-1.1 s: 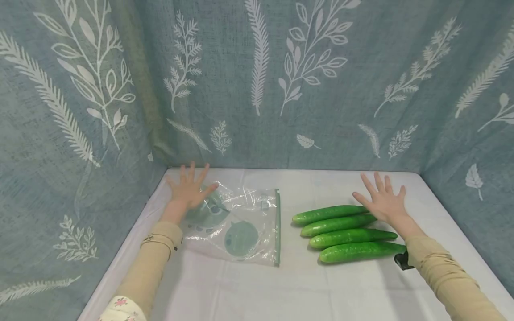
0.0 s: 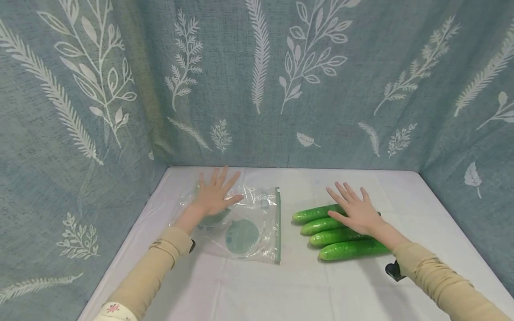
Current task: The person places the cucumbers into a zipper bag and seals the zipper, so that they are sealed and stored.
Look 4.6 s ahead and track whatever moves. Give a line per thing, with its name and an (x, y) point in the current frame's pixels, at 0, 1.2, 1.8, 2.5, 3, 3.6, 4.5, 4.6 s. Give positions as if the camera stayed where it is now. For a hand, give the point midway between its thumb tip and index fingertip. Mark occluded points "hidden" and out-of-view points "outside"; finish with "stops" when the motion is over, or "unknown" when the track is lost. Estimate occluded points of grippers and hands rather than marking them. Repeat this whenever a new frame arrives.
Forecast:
left hand: (232, 183) (267, 218) (269, 227) (268, 232) (265, 226) (260, 217) stops
right hand: (316, 199) (279, 234) (272, 242) stops

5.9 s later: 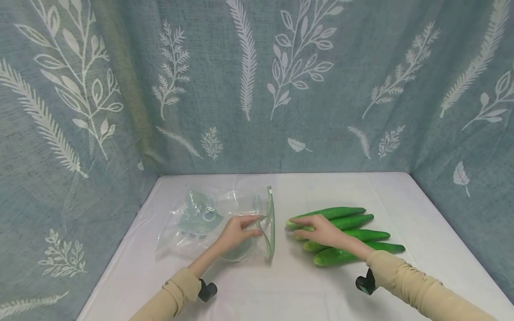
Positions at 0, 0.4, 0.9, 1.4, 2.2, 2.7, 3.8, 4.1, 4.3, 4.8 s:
right hand: (281, 225) (295, 218) (314, 200) (339, 192) (348, 206) (345, 208) (347, 207) (348, 207) stops

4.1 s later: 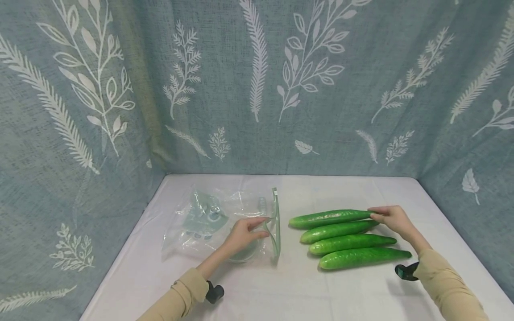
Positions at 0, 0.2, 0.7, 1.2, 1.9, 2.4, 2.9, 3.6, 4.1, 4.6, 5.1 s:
green cucumber: (331, 216) (332, 216) (332, 215) (331, 216) (317, 224) (311, 224) (297, 229) (280, 232) (269, 234) (254, 238) (247, 239)
right hand: (355, 211) (356, 211) (358, 210) (357, 209) (341, 214) (334, 214) (322, 217) (306, 222) (293, 227) (279, 233) (270, 234)

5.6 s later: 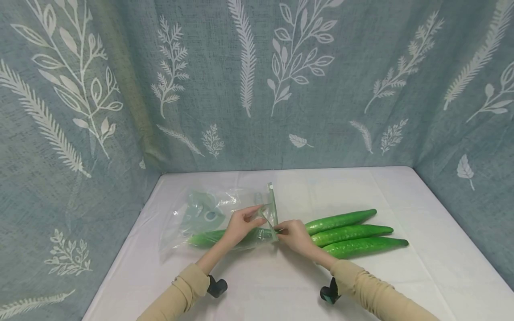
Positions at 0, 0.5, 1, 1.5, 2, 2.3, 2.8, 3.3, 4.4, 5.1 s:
green cucumber: (236, 236) (224, 238) (220, 239) (219, 239) (219, 240) stops
right hand: (263, 230) (257, 234) (256, 236) (257, 235) (258, 237) (258, 237) (258, 238) (258, 236) (274, 227) (308, 212)

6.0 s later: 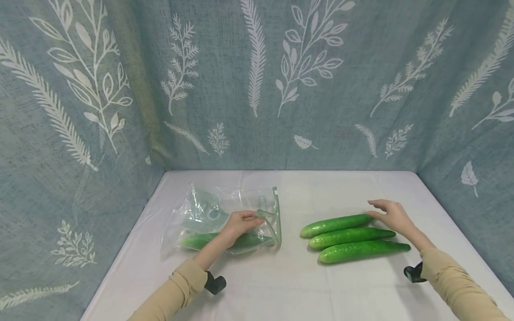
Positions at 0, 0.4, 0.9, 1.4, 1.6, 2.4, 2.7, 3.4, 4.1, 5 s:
green cucumber: (339, 223) (339, 223) (339, 223) (339, 223) (339, 223) (340, 222) (340, 222) (341, 220) (339, 216) (326, 213)
right hand: (354, 206) (361, 206) (367, 207) (361, 212) (359, 215) (358, 216) (359, 218) (364, 219) (364, 216) (353, 215)

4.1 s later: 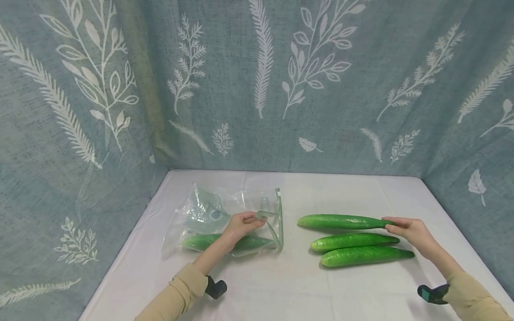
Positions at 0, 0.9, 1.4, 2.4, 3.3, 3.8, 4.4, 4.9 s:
green cucumber: (344, 221) (331, 217) (320, 221) (291, 225) (270, 228) (257, 228) (245, 226) (239, 225)
right hand: (369, 221) (357, 220) (346, 219) (316, 219) (291, 227) (279, 228) (267, 228) (262, 229)

